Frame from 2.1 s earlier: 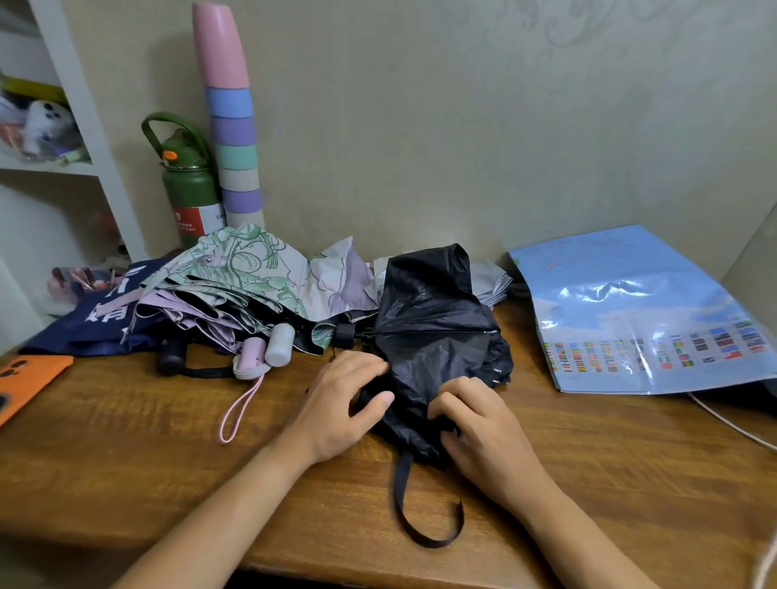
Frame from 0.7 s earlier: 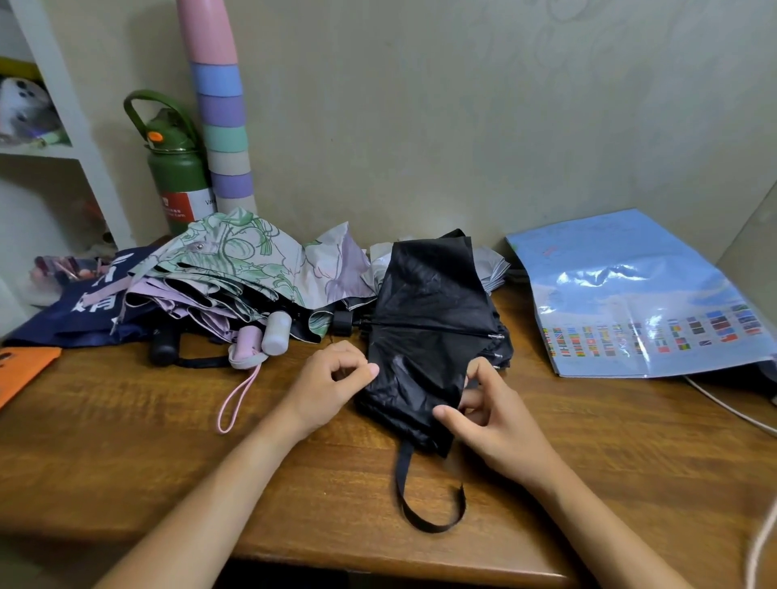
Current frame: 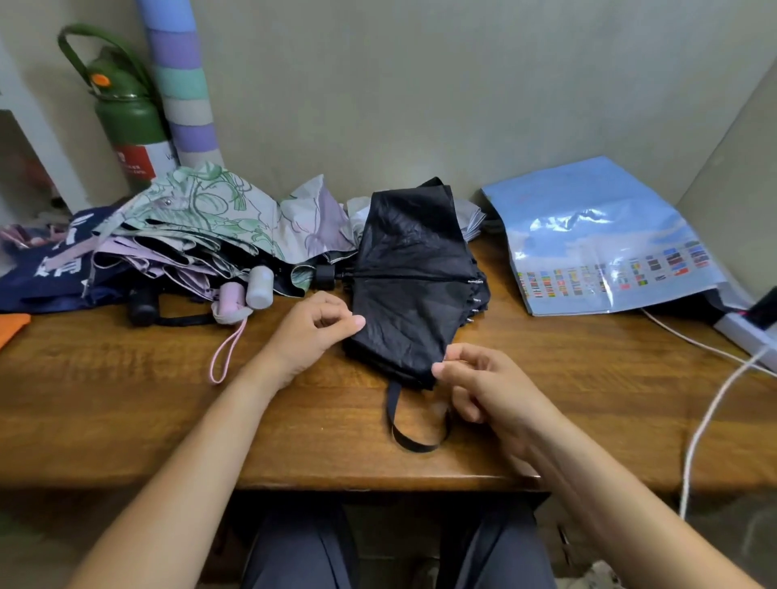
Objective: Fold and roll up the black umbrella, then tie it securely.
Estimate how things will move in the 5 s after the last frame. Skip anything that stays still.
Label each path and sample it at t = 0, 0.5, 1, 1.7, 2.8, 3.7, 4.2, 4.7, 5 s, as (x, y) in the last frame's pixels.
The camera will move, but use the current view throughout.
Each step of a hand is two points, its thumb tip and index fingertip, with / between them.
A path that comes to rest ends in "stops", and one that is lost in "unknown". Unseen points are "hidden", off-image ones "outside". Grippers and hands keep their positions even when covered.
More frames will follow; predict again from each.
left hand: (363, 323)/(357, 335) (362, 336)/(350, 344) (367, 344)/(381, 290) (384, 347)/(373, 301) (415, 359)/(417, 309) (376, 307)/(371, 327) (352, 291)/(349, 310) (357, 308)/(374, 300) (355, 305)/(370, 299)
right hand: (433, 369)/(437, 372) (440, 358)/(453, 346) (385, 351)/(397, 299) (406, 363)/(424, 307) (441, 237)/(474, 208) (423, 360)/(415, 352) (434, 343)/(428, 340) (436, 333)/(445, 310) (449, 324)/(452, 306)

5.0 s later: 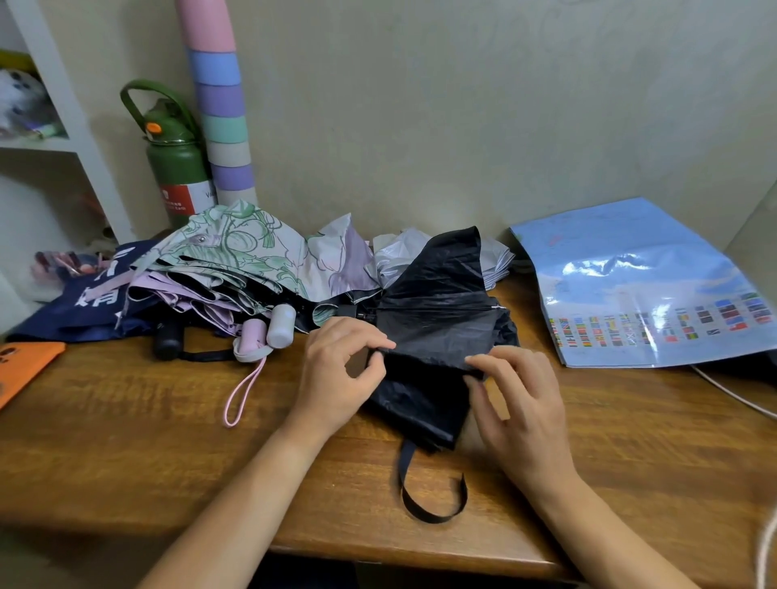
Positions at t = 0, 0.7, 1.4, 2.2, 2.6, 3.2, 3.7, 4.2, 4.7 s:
left hand: (375, 350)/(391, 345) (368, 350)/(383, 348) (378, 373)/(404, 339) (394, 359)/(401, 343) (411, 360)/(433, 332) (432, 401)/(421, 333) (437, 410)/(419, 333) (427, 388)/(418, 339) (382, 355)/(401, 319)
right hand: (473, 376)/(478, 357) (437, 414)/(439, 415) (438, 431)/(440, 432) (402, 393)/(431, 333) (394, 403)/(431, 333) (423, 392)/(436, 349) (440, 273)/(502, 238) (457, 389)/(447, 369) (452, 404)/(441, 376)

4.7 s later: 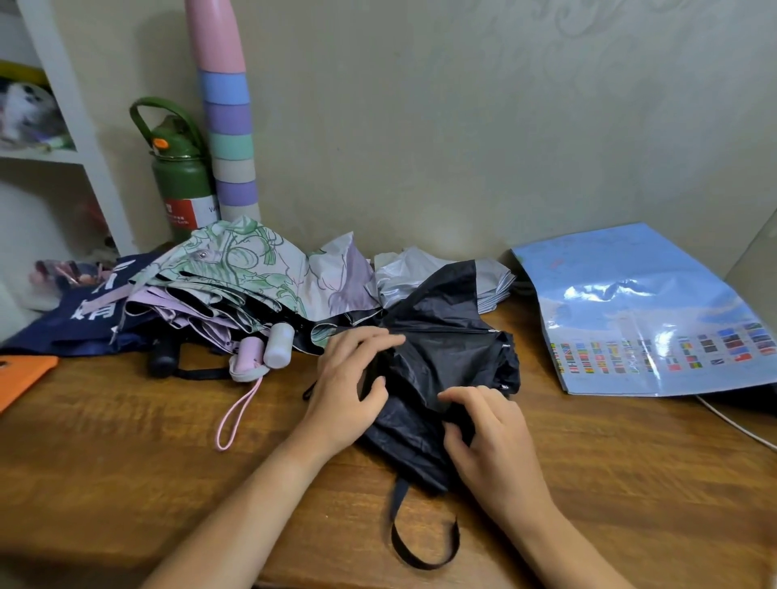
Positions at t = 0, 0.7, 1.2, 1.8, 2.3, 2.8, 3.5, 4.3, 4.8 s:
black folding umbrella: (437, 362) (437, 363) (436, 364) (435, 364) (432, 365) (449, 369) (415, 365) (442, 377) (428, 384)
left hand: (381, 378)/(401, 341) (385, 374)/(382, 354) (388, 371)/(385, 371) (380, 374)/(377, 392) (369, 383)/(361, 381) (425, 371)/(442, 337) (427, 433)/(424, 366) (427, 434)/(423, 367) (427, 433)/(417, 360)
right hand: (451, 431)/(441, 402) (464, 422)/(463, 413) (465, 421)/(463, 413) (465, 428)/(462, 421) (458, 439)/(465, 435) (430, 438)/(455, 444) (426, 370)/(425, 339) (447, 302)/(480, 289) (442, 367)/(477, 317)

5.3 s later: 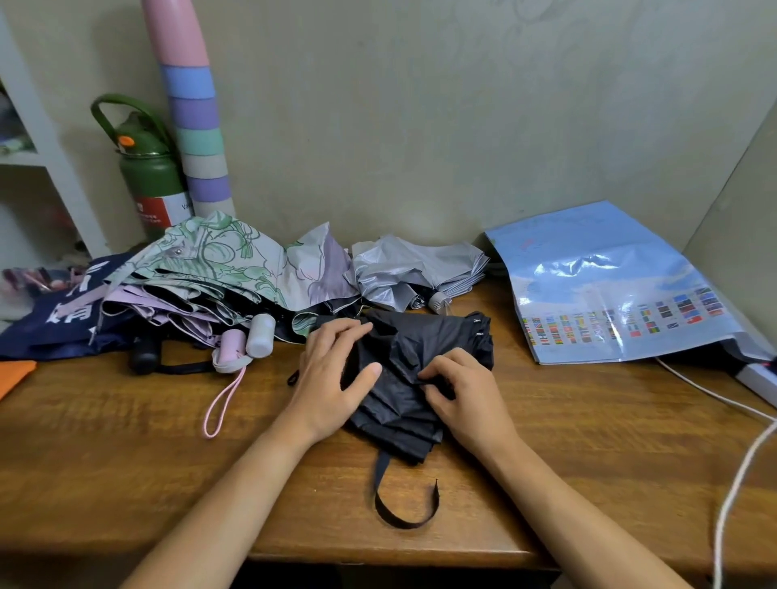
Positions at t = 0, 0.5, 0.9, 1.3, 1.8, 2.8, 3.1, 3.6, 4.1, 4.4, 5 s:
left hand: (376, 362)/(371, 325) (380, 359)/(381, 355) (374, 355)/(375, 356) (366, 350)/(368, 352) (379, 364)/(373, 349) (370, 361)/(365, 350) (367, 353)/(355, 336) (357, 353)/(363, 341) (381, 343)/(373, 356) (393, 378)/(399, 331) (395, 386)/(397, 334)
right hand: (427, 389)/(422, 381) (415, 392)/(419, 385) (415, 382)/(421, 384) (434, 386)/(430, 368) (450, 371)/(446, 365) (454, 386)/(450, 374) (445, 374)/(444, 372) (453, 377)/(444, 363) (432, 408)/(421, 404) (431, 409)/(418, 409) (408, 305)/(421, 324)

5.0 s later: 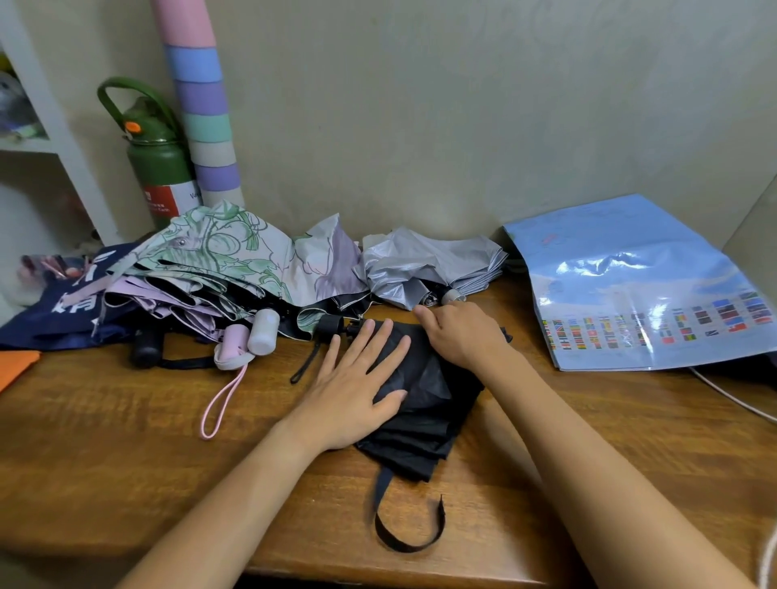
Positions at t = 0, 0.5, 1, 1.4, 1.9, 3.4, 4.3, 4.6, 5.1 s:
black folding umbrella: (425, 376) (424, 376) (400, 378) (402, 379) (397, 372) (423, 380) (419, 378) (421, 378) (416, 365)
left hand: (402, 389)/(406, 334) (414, 407)/(407, 336) (416, 405)/(396, 328) (392, 383)/(387, 331) (390, 396)/(383, 344) (401, 399)/(404, 383) (401, 395)/(409, 372) (405, 398)/(381, 413) (403, 393)/(391, 397)
right hand: (419, 303)/(432, 324) (407, 289)/(414, 298) (407, 336)/(427, 307) (401, 349)/(424, 316) (396, 372)/(397, 328) (415, 364)/(413, 364) (419, 368)/(412, 370) (482, 323)/(434, 348) (408, 378)/(420, 345)

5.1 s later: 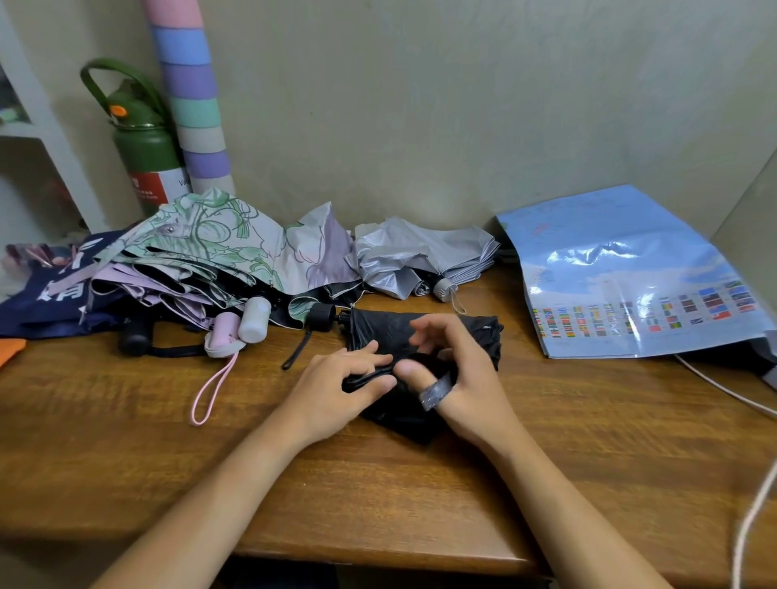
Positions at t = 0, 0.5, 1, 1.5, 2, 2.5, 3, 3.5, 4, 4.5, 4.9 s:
black folding umbrella: (407, 352) (406, 346) (403, 343) (399, 343) (411, 359) (411, 358) (412, 364) (404, 369) (404, 366) (407, 328) (407, 354)
left hand: (394, 380)/(383, 384) (392, 385)/(393, 367) unknown
right hand: (399, 364)/(411, 331) (407, 359)/(405, 357) (403, 361)/(401, 360) (411, 352)/(408, 343) (432, 337)/(435, 331) (436, 336)/(432, 328) (420, 332)/(431, 316) (417, 357)/(427, 333) (416, 349)/(422, 319) (356, 403)/(381, 385) (391, 442)/(386, 444)

